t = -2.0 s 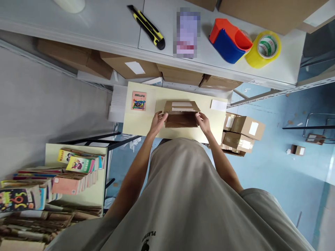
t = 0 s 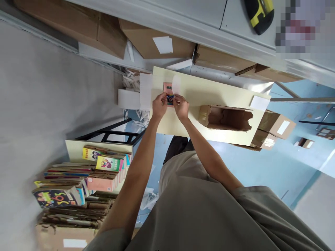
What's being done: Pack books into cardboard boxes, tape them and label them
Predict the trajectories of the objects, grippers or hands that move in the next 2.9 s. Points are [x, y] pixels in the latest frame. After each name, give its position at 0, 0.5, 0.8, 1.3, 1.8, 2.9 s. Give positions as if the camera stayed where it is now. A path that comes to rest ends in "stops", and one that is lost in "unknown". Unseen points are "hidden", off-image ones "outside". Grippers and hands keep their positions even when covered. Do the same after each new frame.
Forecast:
small pink picture book: [170, 94] [168, 95] [170, 89] [172, 90] [196, 121] [231, 123]
white translucent wrapping sheet: [159, 91] [161, 89] [170, 86] [173, 87] [191, 106] [233, 125]

